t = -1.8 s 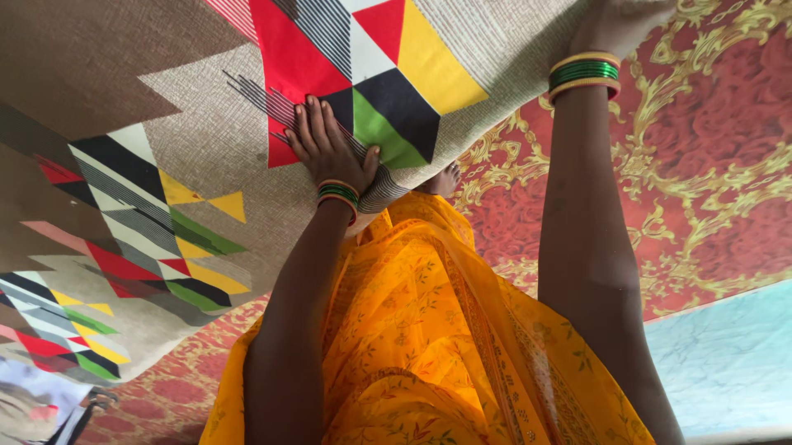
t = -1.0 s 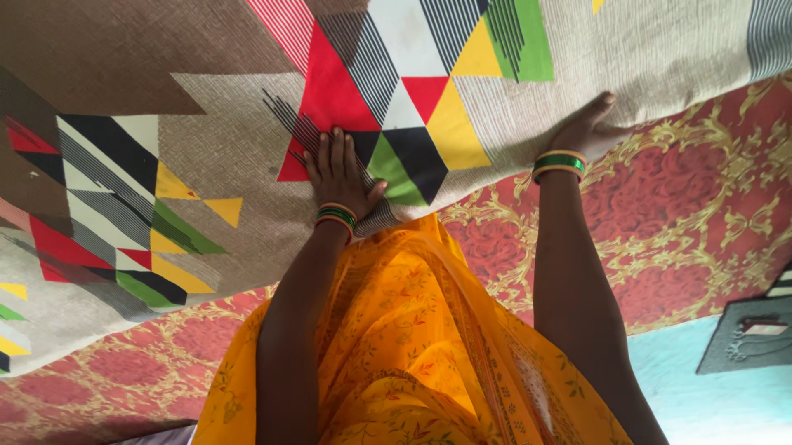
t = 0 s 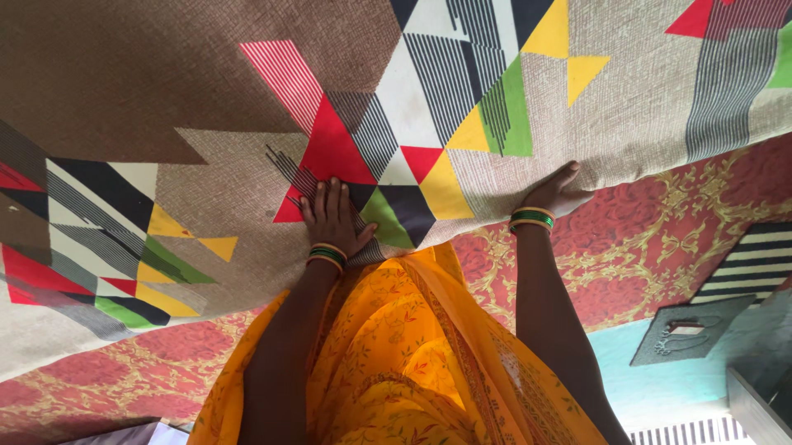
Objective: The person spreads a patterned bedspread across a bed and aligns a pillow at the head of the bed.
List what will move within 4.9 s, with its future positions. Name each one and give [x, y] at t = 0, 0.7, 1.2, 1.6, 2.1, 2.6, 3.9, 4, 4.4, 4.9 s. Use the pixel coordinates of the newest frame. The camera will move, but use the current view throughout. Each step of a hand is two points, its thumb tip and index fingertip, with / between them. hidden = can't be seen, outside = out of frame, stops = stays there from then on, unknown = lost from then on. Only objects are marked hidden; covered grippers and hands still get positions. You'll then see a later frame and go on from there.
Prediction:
geometric patterned bedspread: [309, 136] [334, 141] [353, 154] [375, 139] [427, 159] [417, 143] [365, 148] [366, 148] [420, 137] [431, 134]
left hand: [374, 225]/[341, 185] [403, 217]/[374, 180] [547, 158]/[548, 104] [541, 147]/[539, 99] [530, 146]/[536, 103] [539, 155]/[532, 107] [534, 149]/[529, 103] stops
right hand: [577, 164]/[594, 189] [569, 163]/[589, 190] [575, 168]/[592, 180] [545, 180]/[557, 172] [639, 160]/[644, 160] [663, 181]/[656, 159] [737, 147]/[717, 153] [738, 142]/[716, 149] [734, 155]/[708, 156] [749, 137]/[735, 122]

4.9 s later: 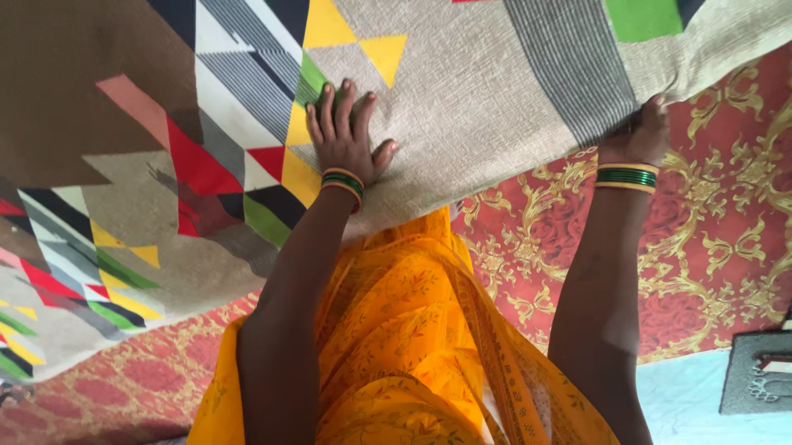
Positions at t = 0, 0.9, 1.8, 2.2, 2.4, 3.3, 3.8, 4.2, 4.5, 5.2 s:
geometric patterned bedspread: [272, 136] [297, 118] [354, 71] [360, 73] [378, 66] [412, 20] [470, 17] [474, 20] [470, 23] [458, 34]
left hand: [390, 140]/[369, 98] [394, 151]/[375, 107] [396, 161]/[379, 124] [395, 157]/[375, 118] [405, 141]/[380, 104] [578, 2]/outside [565, 8]/outside stops
right hand: [668, 95]/[651, 81] [708, 27]/[720, 49] [688, 27]/[704, 63] [681, 30]/[699, 72] [681, 29]/[705, 73] [684, 64]/[701, 82] outside outside outside outside

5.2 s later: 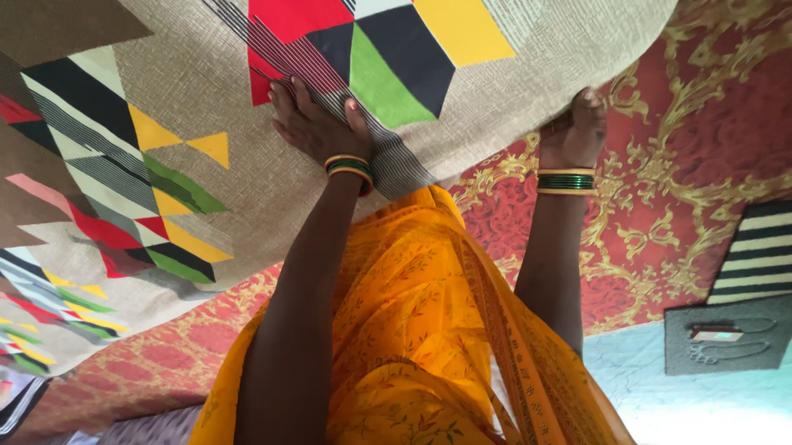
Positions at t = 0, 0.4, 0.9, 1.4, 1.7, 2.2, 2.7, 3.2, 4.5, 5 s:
geometric patterned bedspread: [229, 142] [230, 140] [239, 121] [252, 97] [250, 83] [249, 80] [269, 49] outside [251, 4] [255, 32]
left hand: [347, 95]/[291, 78] [348, 91]/[288, 74] [351, 95]/[288, 76] [353, 99]/[292, 80] [353, 100]/[296, 82] [366, 46]/[304, 43] outside outside stops
right hand: [604, 91]/[596, 99] [710, 23]/[689, 24] outside [689, 9]/[687, 8] [690, 16]/[681, 23] [682, 19]/[672, 27] [656, 19]/[637, 25] outside outside outside

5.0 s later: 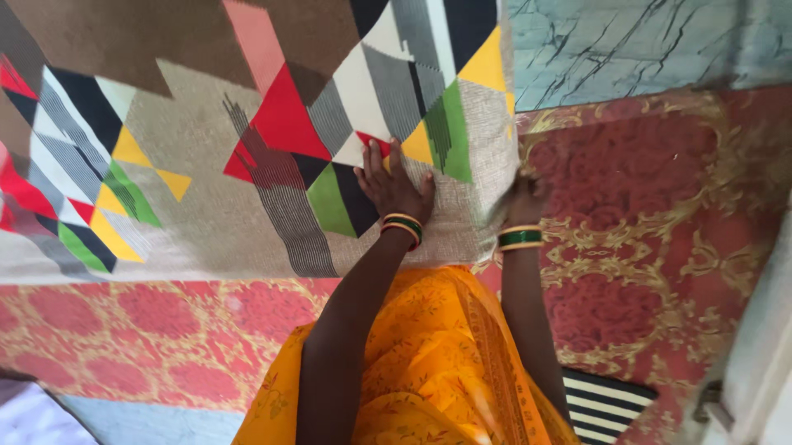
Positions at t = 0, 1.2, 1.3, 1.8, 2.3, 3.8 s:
geometric patterned bedspread: [254, 136] [291, 132] [297, 131] [309, 138] [328, 96] [311, 91]
left hand: [426, 174]/[391, 140] [436, 180]/[401, 149] [436, 180]/[401, 149] [437, 179]/[402, 148] [498, 236]/[467, 207] [503, 252]/[505, 279]
right hand: [530, 170]/[524, 173] [466, 109]/[477, 117] [468, 111]/[483, 117] [466, 109]/[477, 112] [466, 108]/[479, 95] [507, 199]/[512, 182]

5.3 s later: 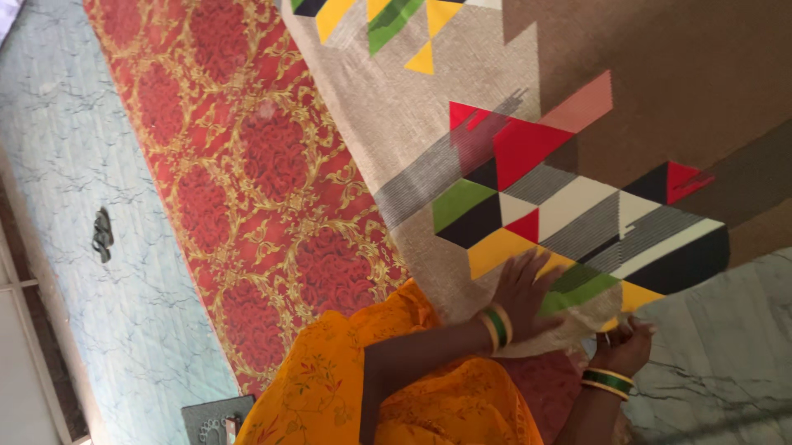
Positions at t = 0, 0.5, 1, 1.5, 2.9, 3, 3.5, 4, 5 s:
geometric patterned bedspread: [557, 136] [565, 138] [557, 161] [522, 176] [526, 168] [529, 166] [566, 173] [559, 168] [545, 180]
left hand: [560, 321]/[556, 265] [603, 262]/[587, 214] [593, 262]/[583, 217] [595, 258]/[584, 217] [604, 264]/[589, 222] [612, 264]/[590, 223] [623, 269]/[594, 227] stops
right hand: [659, 324]/[634, 320] [642, 312]/[634, 315] [707, 308]/[702, 311] [728, 294]/[743, 305] [692, 231]/[697, 242] [689, 229]/[695, 240] [744, 283]/[714, 273] outside/[769, 246] outside

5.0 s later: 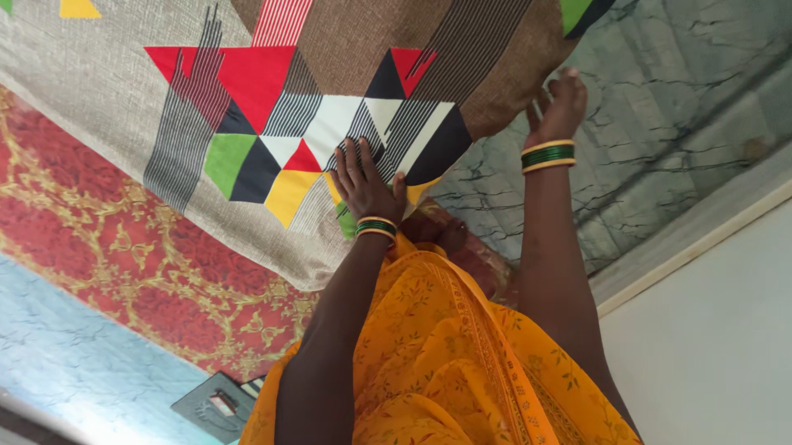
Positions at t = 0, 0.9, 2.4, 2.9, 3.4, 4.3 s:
geometric patterned bedspread: [297, 105] [300, 66] [320, 20] outside outside outside
left hand: [400, 170]/[360, 141] [402, 172]/[362, 144] [508, 64]/[471, 29] [510, 45]/[469, 25] stops
right hand: [567, 69]/[556, 74] outside [555, 3]/[574, 4] outside outside outside

